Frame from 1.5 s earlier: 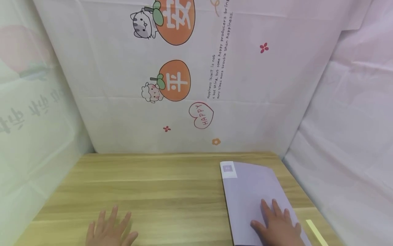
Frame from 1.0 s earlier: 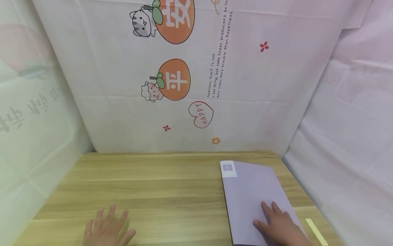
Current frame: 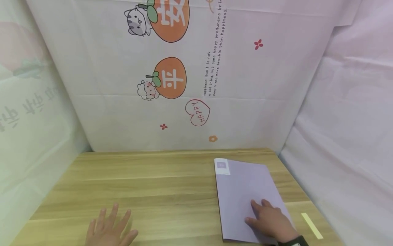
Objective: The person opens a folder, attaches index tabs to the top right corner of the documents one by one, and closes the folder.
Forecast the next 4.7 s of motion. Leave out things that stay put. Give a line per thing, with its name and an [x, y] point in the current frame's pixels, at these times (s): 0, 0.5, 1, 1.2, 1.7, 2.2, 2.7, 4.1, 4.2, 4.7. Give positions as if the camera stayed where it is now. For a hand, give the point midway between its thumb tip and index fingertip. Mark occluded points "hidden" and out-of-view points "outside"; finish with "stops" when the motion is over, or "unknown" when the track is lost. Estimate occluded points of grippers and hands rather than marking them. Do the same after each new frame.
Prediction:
purple folder with documents: [251, 198] [241, 197] [227, 197] [223, 196] [211, 195] [201, 195] [197, 195] stops
right hand: [252, 211] [244, 212] [232, 211] [228, 210] [217, 209] [207, 207] [202, 207] [216, 203] [217, 202] [225, 201]

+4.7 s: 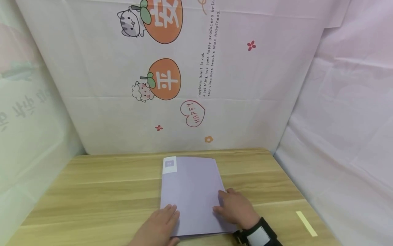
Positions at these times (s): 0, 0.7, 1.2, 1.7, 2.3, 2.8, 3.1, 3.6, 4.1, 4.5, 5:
purple folder with documents: [192, 194] [192, 194] [192, 194] [192, 194] [194, 192] [193, 190] [192, 190] [190, 189] [183, 190] [179, 191] [172, 191]
left hand: [182, 226] [182, 228] [183, 229] [181, 233] [179, 228] [179, 225] [178, 225] [177, 220] [166, 208] [161, 198] [139, 185]
right hand: [221, 201] [223, 203] [224, 203] [225, 202] [235, 193] unknown

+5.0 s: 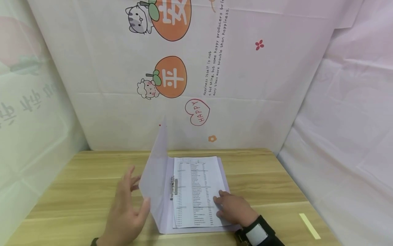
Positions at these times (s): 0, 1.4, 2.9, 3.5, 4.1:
purple folder with documents: [178, 190] [169, 192] stops
left hand: [145, 183] [130, 210] [167, 209] [186, 211] [184, 211]

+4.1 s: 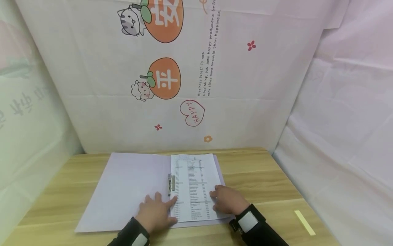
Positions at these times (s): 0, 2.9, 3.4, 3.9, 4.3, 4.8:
yellow index tab pad: [305, 223] hidden [246, 183] [218, 185] [203, 193] [192, 201]
left hand: [181, 210] [184, 221] [190, 213] [190, 208] [197, 199] [197, 194]
right hand: [217, 203] [289, 206] [249, 183] [218, 178] [203, 185] [192, 196]

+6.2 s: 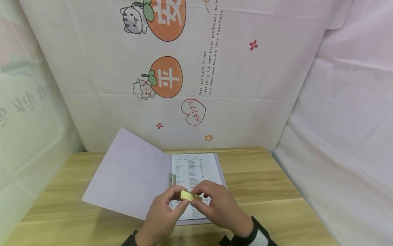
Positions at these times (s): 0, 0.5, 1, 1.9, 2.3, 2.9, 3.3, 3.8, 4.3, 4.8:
yellow index tab pad: [188, 196] [187, 196] [187, 198] [186, 199] [182, 196] [199, 232] [198, 242] [191, 243] [212, 243] [233, 244]
single yellow index tab: hidden hidden hidden hidden [197, 193] [216, 189] [218, 189] [222, 188] [226, 190] [228, 190]
left hand: [194, 196] [195, 198] [193, 200] [192, 199] [185, 192] [197, 236] outside outside unknown
right hand: [194, 200] [194, 198] [196, 201] [197, 200] [205, 196] [224, 191] [227, 192] [232, 191] [234, 193] [237, 193]

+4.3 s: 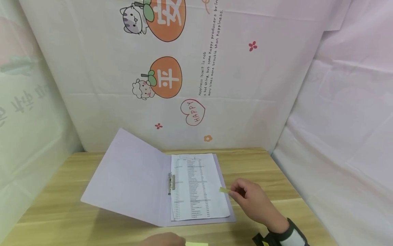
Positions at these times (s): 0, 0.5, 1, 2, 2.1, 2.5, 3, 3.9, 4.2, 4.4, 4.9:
yellow index tab pad: [212, 243] [232, 243] [243, 235] [259, 222] [264, 220] stops
single yellow index tab: [225, 190] [227, 190] [230, 190] [229, 187] [229, 185] [226, 175] [214, 177] [198, 184] [196, 187] [203, 186] [204, 185]
right hand: [234, 193] [236, 193] [239, 193] [238, 190] [238, 188] [235, 178] [222, 181] [207, 189] [205, 191] [203, 187] [204, 186]

